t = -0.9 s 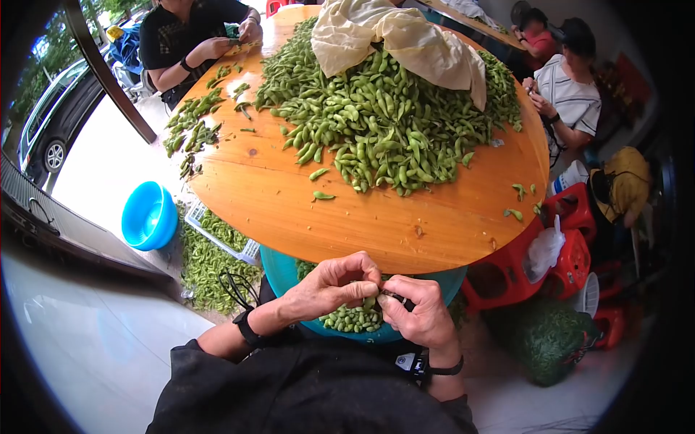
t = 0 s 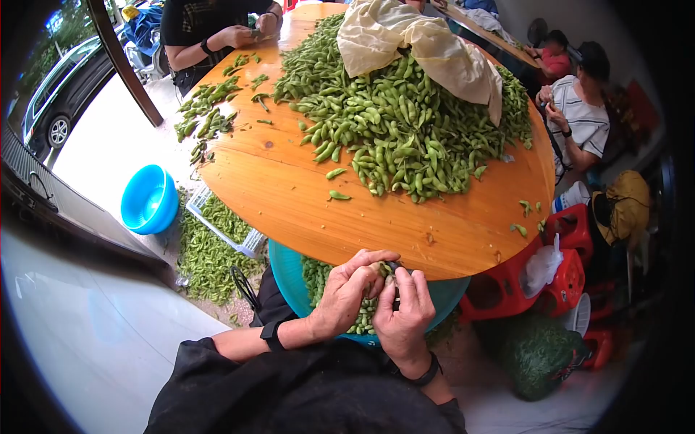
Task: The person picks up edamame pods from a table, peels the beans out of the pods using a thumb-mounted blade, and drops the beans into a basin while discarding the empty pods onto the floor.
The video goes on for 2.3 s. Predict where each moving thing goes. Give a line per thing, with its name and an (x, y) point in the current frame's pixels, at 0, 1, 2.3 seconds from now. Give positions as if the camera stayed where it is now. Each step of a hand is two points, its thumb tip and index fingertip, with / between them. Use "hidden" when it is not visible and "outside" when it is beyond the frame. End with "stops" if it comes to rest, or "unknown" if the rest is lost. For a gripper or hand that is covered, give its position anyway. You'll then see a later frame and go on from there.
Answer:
green edamame pod: (340, 196) (340, 196) (398, 274)
left hand: (372, 273)/(394, 258) (325, 190)/(333, 182) (390, 273)/(392, 258)
right hand: (394, 281)/(397, 267) (501, 306)/(507, 294) (405, 282)/(401, 270)

